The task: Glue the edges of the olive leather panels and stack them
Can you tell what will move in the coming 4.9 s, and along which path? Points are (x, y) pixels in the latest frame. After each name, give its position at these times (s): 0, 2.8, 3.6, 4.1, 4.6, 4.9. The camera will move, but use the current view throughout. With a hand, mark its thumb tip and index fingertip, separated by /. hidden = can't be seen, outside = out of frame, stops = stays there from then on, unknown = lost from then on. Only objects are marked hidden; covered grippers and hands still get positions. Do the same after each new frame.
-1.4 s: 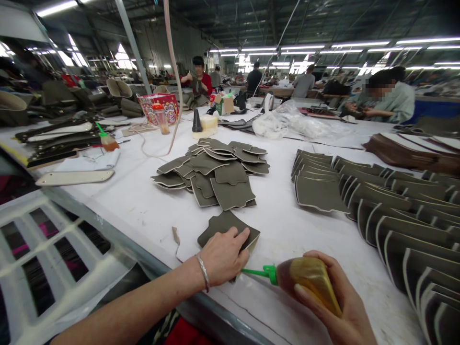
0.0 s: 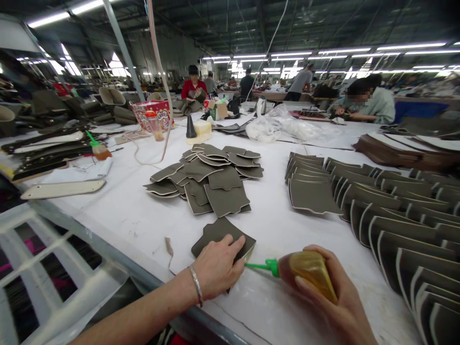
amber glue bottle with green nozzle: (306, 273) (441, 296) (385, 294) (375, 288) (366, 290) (341, 281)
olive leather panel: (224, 245) (307, 207) stops
olive leather panel: (225, 178) (246, 260) (240, 251) (240, 250) stops
left hand: (243, 258)/(246, 238) (232, 239)/(235, 225) (255, 280)/(256, 251) (261, 284)/(258, 259) (258, 265)/(263, 254) (258, 261)/(267, 253)
right hand: (298, 270)/(307, 250) outside/(398, 256) (399, 297)/(368, 264) (385, 292)/(367, 260) (357, 296)/(368, 266) (325, 281)/(339, 254)

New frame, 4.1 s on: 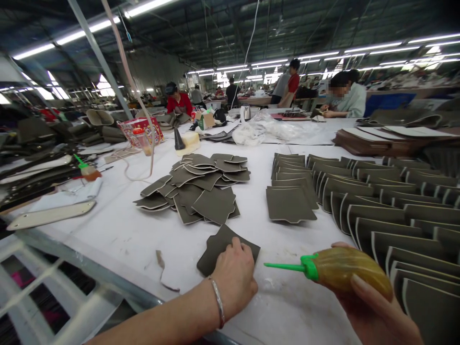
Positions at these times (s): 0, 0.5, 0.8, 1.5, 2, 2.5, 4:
amber glue bottle with green nozzle: (346, 271) (335, 274) (313, 268) (311, 266) (312, 268) (309, 282) (315, 268)
left hand: (248, 283)/(246, 260) (245, 265)/(251, 255) (245, 262)/(254, 253) (245, 263)/(253, 255) (246, 263)/(255, 254) (245, 263)/(254, 252) (246, 263)/(255, 248)
right hand: (351, 273)/(341, 247) (327, 280)/(337, 251) (300, 270)/(311, 244) (300, 271)/(309, 247) (303, 272)/(312, 248) (300, 281)/(307, 257) (307, 273)/(319, 251)

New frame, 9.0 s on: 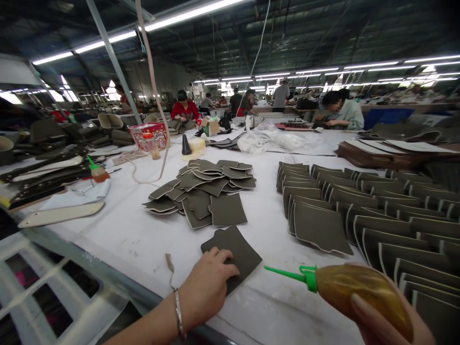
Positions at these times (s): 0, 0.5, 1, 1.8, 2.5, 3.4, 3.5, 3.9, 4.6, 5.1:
amber glue bottle with green nozzle: (357, 295) (345, 291) (333, 287) (305, 274) (308, 275) (305, 281) (296, 294) (293, 296) (301, 285) (309, 271)
left hand: (224, 281)/(240, 279) (235, 280)/(239, 269) (240, 264)/(247, 258) (246, 263)/(251, 254) (248, 264)/(253, 249) (246, 262)/(254, 248) stops

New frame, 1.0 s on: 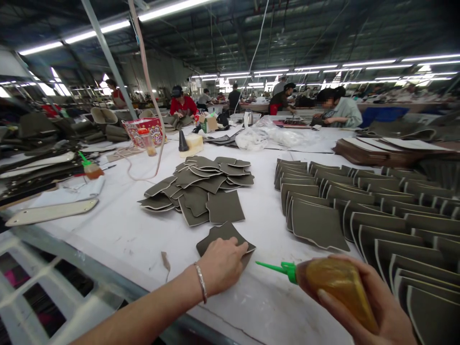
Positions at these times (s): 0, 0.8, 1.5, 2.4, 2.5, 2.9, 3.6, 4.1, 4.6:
amber glue bottle with green nozzle: (332, 286) (304, 273) (307, 273) (304, 279) (295, 293) (292, 295) (299, 284) (308, 269) (311, 264)
left hand: (238, 262)/(245, 256) (244, 261)/(250, 252) (246, 262)/(251, 247) (244, 260)/(252, 246) (243, 260)/(252, 246) (242, 257)/(251, 244) (243, 259)/(251, 245) (242, 257)/(252, 246) (238, 249)/(252, 244)
right hand: (321, 287)/(333, 261) (291, 271)/(302, 251) (296, 268)/(307, 252) (293, 276)/(305, 263) (290, 282)/(299, 265) (284, 290)/(294, 272) (290, 280)/(300, 262) (296, 271)/(310, 254) (306, 261)/(310, 250)

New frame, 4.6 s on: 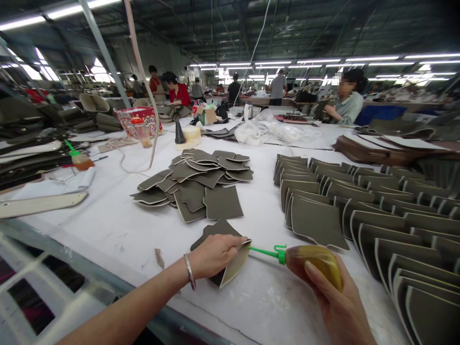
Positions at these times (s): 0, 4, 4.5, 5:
amber glue bottle with green nozzle: (312, 265) hidden (388, 310) (353, 292)
olive leather panel: (221, 251) (324, 230) stops
olive leather panel: (223, 203) (222, 253) stops
left hand: (236, 248)/(251, 242) (240, 282)/(240, 262) (239, 281)/(239, 261) (233, 261)/(244, 252)

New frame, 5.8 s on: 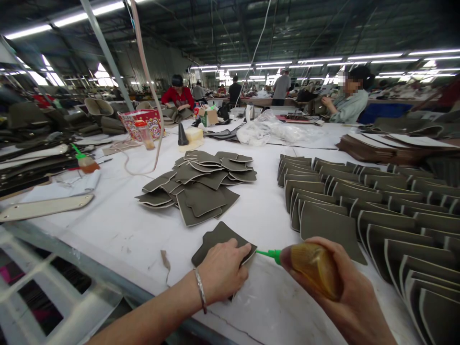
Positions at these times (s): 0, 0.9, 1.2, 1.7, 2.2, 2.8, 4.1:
amber glue bottle with green nozzle: (310, 266) (309, 270) (307, 276) (304, 292) (308, 296) (309, 290) (359, 279)
olive leather panel: (224, 251) (224, 252) (224, 253) (223, 254) (224, 255) (225, 254) (228, 260)
left hand: (241, 265)/(251, 254) (241, 267)/(251, 251) (241, 267)/(250, 249) (240, 268)/(248, 248) (240, 267)/(247, 248) (241, 268)/(248, 247) (221, 238)/(219, 226)
right hand: (294, 268)/(306, 245) (297, 269)/(307, 248) (295, 281)/(303, 256) (296, 292)/(300, 266) (300, 297)/(305, 269) (299, 297)/(305, 268) (370, 269)/(351, 258)

